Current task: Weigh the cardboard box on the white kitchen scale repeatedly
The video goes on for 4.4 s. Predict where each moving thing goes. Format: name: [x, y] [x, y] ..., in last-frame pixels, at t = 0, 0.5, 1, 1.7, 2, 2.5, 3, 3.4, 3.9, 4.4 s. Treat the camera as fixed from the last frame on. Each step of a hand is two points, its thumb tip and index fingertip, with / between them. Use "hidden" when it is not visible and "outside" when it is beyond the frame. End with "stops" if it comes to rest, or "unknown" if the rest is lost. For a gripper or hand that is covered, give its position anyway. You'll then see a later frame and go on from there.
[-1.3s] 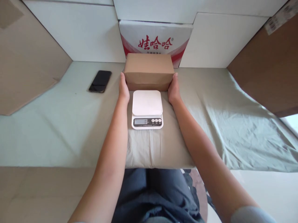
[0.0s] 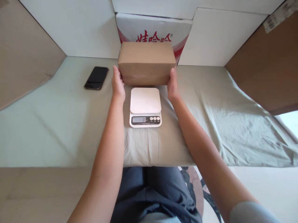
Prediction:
small brown cardboard box: [147, 63] [154, 76] [149, 85] stops
left hand: [111, 62]/[126, 65] [106, 100]/[127, 88] [105, 105]/[123, 94] [100, 103]/[119, 91] [94, 102]/[109, 85] [94, 97]/[106, 83] [93, 95]/[106, 83] [88, 96]/[106, 83] [99, 96]/[111, 83] [102, 100]/[114, 83]
right hand: [173, 67]/[168, 57] [189, 99]/[184, 79] [179, 105]/[177, 85] [181, 103]/[178, 85] [192, 96]/[188, 82] [200, 93]/[195, 83] [201, 92]/[195, 84] [200, 92]/[194, 85] [199, 92]/[191, 84] [194, 94]/[185, 84]

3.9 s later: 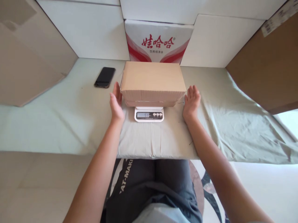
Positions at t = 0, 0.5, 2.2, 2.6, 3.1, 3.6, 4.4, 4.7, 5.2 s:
small brown cardboard box: [153, 84] [153, 84] [150, 66] [150, 68] [150, 68] [150, 68] [148, 55] [150, 72] [152, 81]
left hand: [109, 92]/[118, 81] [112, 95]/[121, 81] [119, 67]/[132, 69] [120, 70]/[131, 69] [114, 68]/[127, 69] [119, 69]/[129, 69] [113, 63]/[127, 60] [109, 100]/[123, 85] [119, 104]/[128, 90]
right hand: [199, 90]/[192, 83] [194, 92]/[186, 83] [171, 71]/[167, 65] [172, 72]/[170, 68] unknown

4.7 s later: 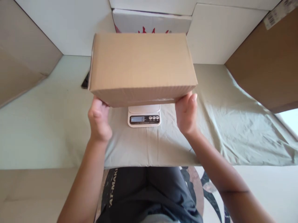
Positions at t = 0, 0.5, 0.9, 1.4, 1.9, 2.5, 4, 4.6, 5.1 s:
small brown cardboard box: [142, 70] [146, 81] [147, 84] stops
left hand: [91, 108]/[110, 87] [107, 110]/[118, 92] [110, 108]/[120, 91] [108, 108]/[119, 91] [104, 106]/[114, 88] [98, 107]/[103, 84] [97, 100]/[104, 84] [98, 99]/[108, 83] [97, 100]/[107, 84]
right hand: [197, 90]/[176, 70] [186, 102]/[175, 83] [184, 99]/[173, 82] [182, 99]/[174, 81] [187, 98]/[180, 80] [189, 95]/[180, 84] [188, 93]/[178, 86] [187, 92]/[175, 86] [186, 91]/[174, 86]

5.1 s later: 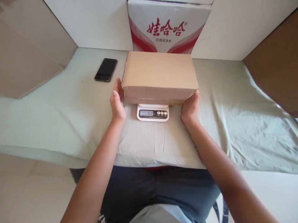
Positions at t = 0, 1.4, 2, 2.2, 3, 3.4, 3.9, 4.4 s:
left hand: [111, 92]/[119, 77] [111, 91]/[123, 77] [111, 91]/[123, 77] [111, 91]/[124, 77] [114, 92]/[127, 80] [116, 91]/[128, 83] stops
right hand: [198, 88]/[185, 82] [199, 87]/[184, 82] [199, 87]/[184, 81] [199, 88]/[183, 82] [196, 89]/[181, 86] stops

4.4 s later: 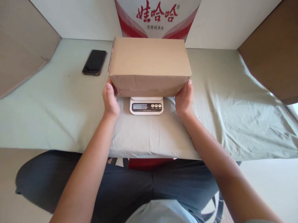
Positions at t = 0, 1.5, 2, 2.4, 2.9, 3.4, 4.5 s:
small brown cardboard box: [149, 67] [150, 25] [148, 47] [148, 50] stops
left hand: [106, 83]/[120, 76] [104, 42]/[117, 34] [115, 49]/[127, 53] unknown
right hand: [189, 80]/[173, 75] [179, 47]/[183, 24] [172, 55]/[168, 47] [171, 57]/[166, 47] [176, 54]/[172, 42] [172, 56]/[165, 44] [153, 107]/[151, 81]

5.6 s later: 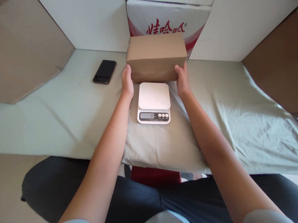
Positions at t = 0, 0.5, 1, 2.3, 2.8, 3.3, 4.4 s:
small brown cardboard box: [156, 58] [161, 71] [159, 79] [158, 80] stops
right hand: [176, 64]/[175, 51] [183, 100]/[185, 74] [184, 99]/[181, 79] [196, 98]/[194, 77] [199, 92]/[192, 79] [197, 91]/[190, 79] [197, 91]/[189, 80]

